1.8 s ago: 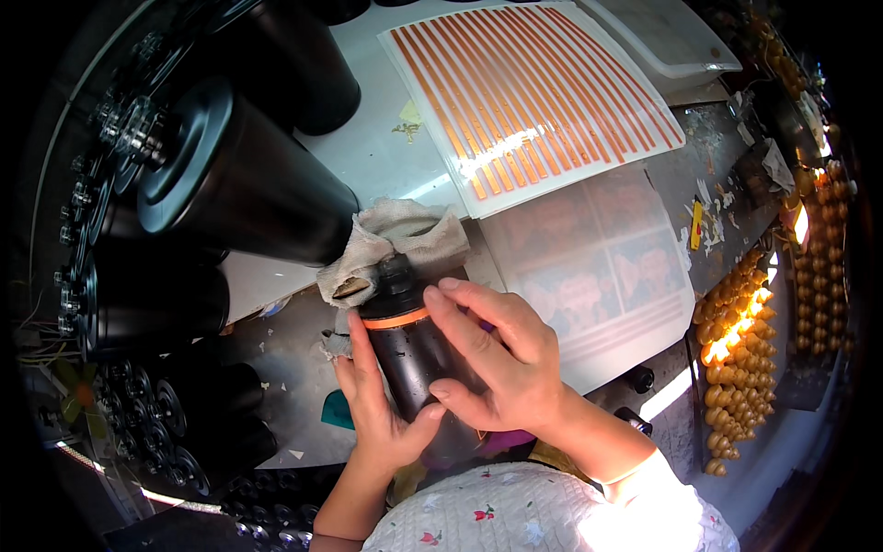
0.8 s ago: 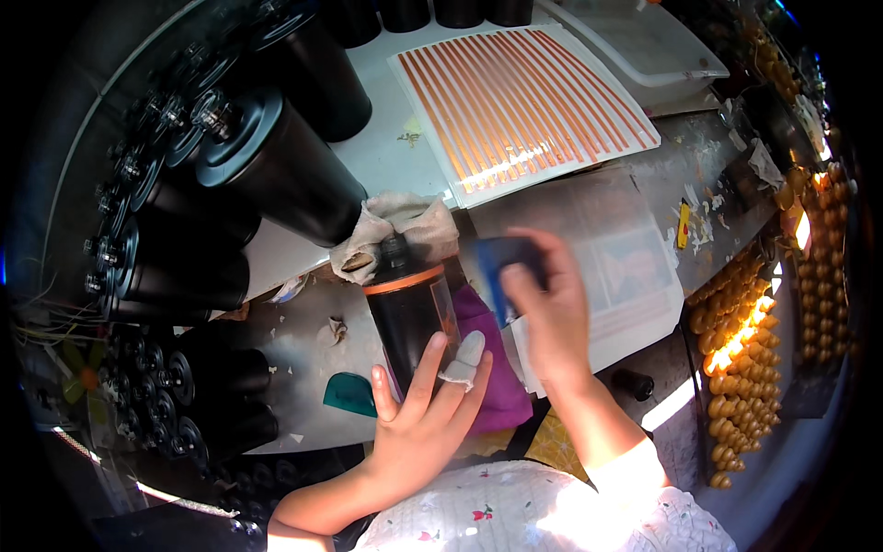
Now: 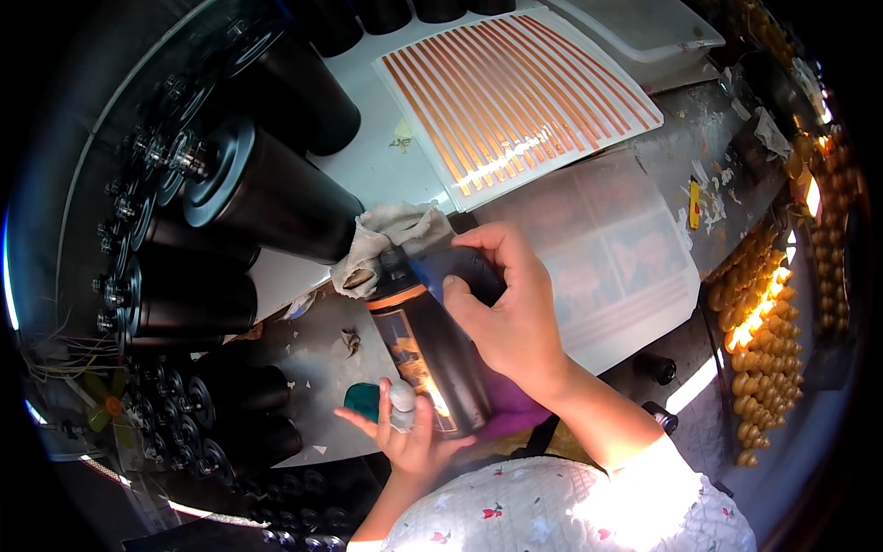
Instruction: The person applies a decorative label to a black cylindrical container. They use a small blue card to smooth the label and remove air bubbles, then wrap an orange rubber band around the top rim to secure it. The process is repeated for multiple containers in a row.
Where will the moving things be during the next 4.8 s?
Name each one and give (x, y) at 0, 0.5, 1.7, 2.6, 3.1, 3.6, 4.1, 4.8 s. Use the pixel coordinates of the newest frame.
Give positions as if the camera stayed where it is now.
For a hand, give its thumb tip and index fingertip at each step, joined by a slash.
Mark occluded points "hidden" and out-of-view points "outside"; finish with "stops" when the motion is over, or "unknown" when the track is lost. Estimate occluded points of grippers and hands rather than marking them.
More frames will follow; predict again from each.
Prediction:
small dark blue smoothing card: (459, 273) (448, 279) (429, 310) (606, 243) (557, 320) (624, 212) (656, 145) (655, 133)
thin orange decal strip: (602, 63) (602, 63) (602, 63) (602, 63) (602, 63) (602, 63) (589, 64) (584, 51)
left hand: (476, 431)/(433, 395) (478, 426)/(421, 392) (458, 415)/(390, 368) (457, 414)/(386, 365) (458, 433)/(393, 353) (454, 409)/(403, 317) (440, 415)/(380, 371) (453, 413)/(383, 362)
right hand: (453, 283)/(462, 248) (450, 285)/(456, 252) (451, 335)/(444, 328) (613, 185)/(610, 188) (541, 263)/(546, 222) (487, 324)/(506, 257) (645, 99)/(646, 111) (633, 92)/(637, 99)

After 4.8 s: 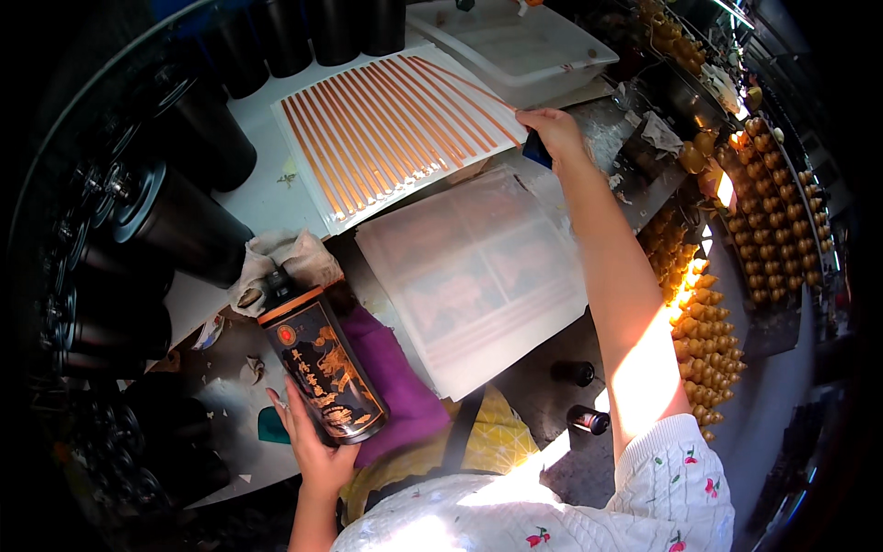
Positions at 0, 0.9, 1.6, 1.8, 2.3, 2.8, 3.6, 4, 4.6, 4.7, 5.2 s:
black bottle with gold decorative label: (322, 364) (322, 363) (322, 363) (322, 363) (322, 363) (327, 363) (334, 352) stops
small dark blue smoothing card: (537, 149) (503, 458) (492, 417) (490, 412) (497, 408) (497, 400) (502, 397) stops
thin orange decal strip: (468, 81) (355, 467) (371, 430) (374, 429) (394, 415) (386, 420) (389, 419) (394, 415) stops
left hand: (361, 428)/(286, 381) (343, 478)/(325, 476) (320, 434)/(320, 442) (322, 428)/(323, 436) (343, 436)/(310, 401) (375, 428)/(306, 392) (407, 464)/(336, 425) (410, 462)/(338, 423) (422, 459)/(365, 425) (422, 459)/(364, 425) (420, 458)/(348, 425)
right hand: (514, 114)/(519, 120) (449, 400)/(450, 386) (467, 378)/(475, 381) (467, 370)/(475, 374) (473, 359)/(481, 366) (469, 350)/(478, 357) (477, 341)/(485, 350) stops

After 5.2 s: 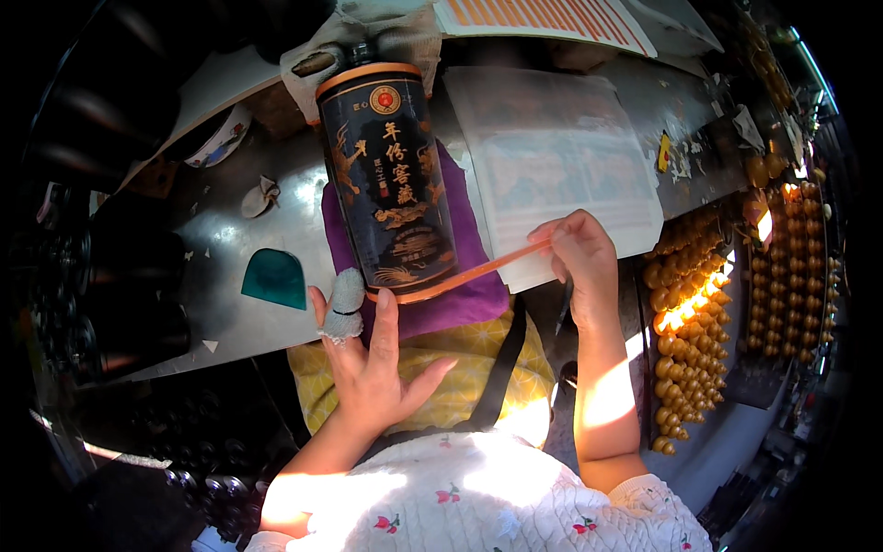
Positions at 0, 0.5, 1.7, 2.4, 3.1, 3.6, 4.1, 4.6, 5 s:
small dark blue smoothing card: (568, 301) (569, 300) (567, 304) (562, 315) (556, 328) (527, 290) (529, 357) (553, 335) (538, 345)
thin orange decal strip: (458, 280) (450, 288) (454, 286) (505, 246) (422, 296) (420, 300) (435, 297) (435, 311) (446, 290)
left hand: (447, 359)/(377, 289) (441, 362)/(357, 291) (463, 355)/(395, 301) (480, 292)/(534, 240) (397, 290)/(327, 221) (401, 341)/(334, 277) (429, 372)/(356, 301) (438, 366)/(360, 298) (443, 367)/(367, 297)

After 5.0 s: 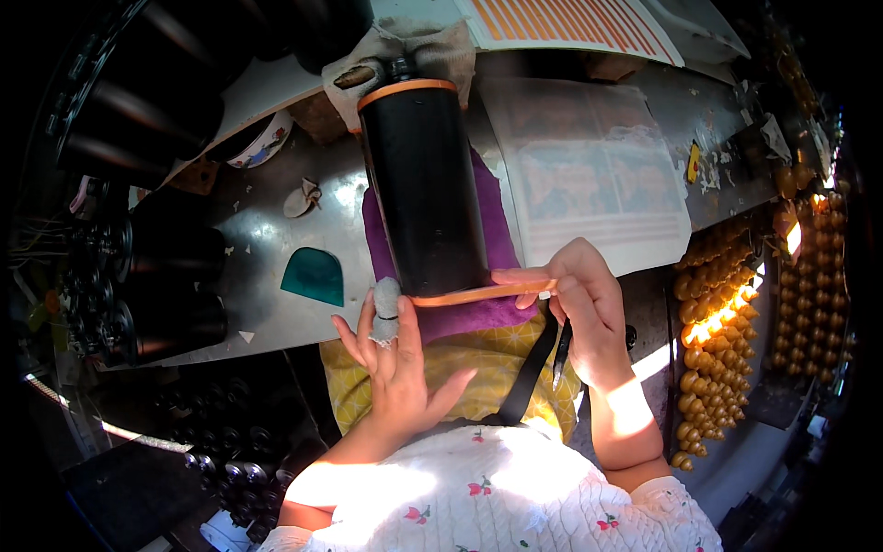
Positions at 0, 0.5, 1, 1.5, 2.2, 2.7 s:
small dark blue smoothing card: (561, 348) (564, 348) (558, 300) (554, 335) (549, 336) (535, 338)
thin orange decal strip: (477, 293) (482, 289) (472, 287) (465, 295) (469, 309) (444, 314)
left hand: (471, 366)/(403, 297) (496, 369)/(455, 308) (457, 288)/(442, 216) (418, 291)/(384, 226) (428, 294)/(393, 224) (428, 331)/(391, 265)
right hand: (558, 275)/(552, 286) (557, 281)/(551, 291) (512, 279)/(543, 285) (543, 274)/(521, 251) (509, 322)/(518, 318) (493, 314)/(508, 308)

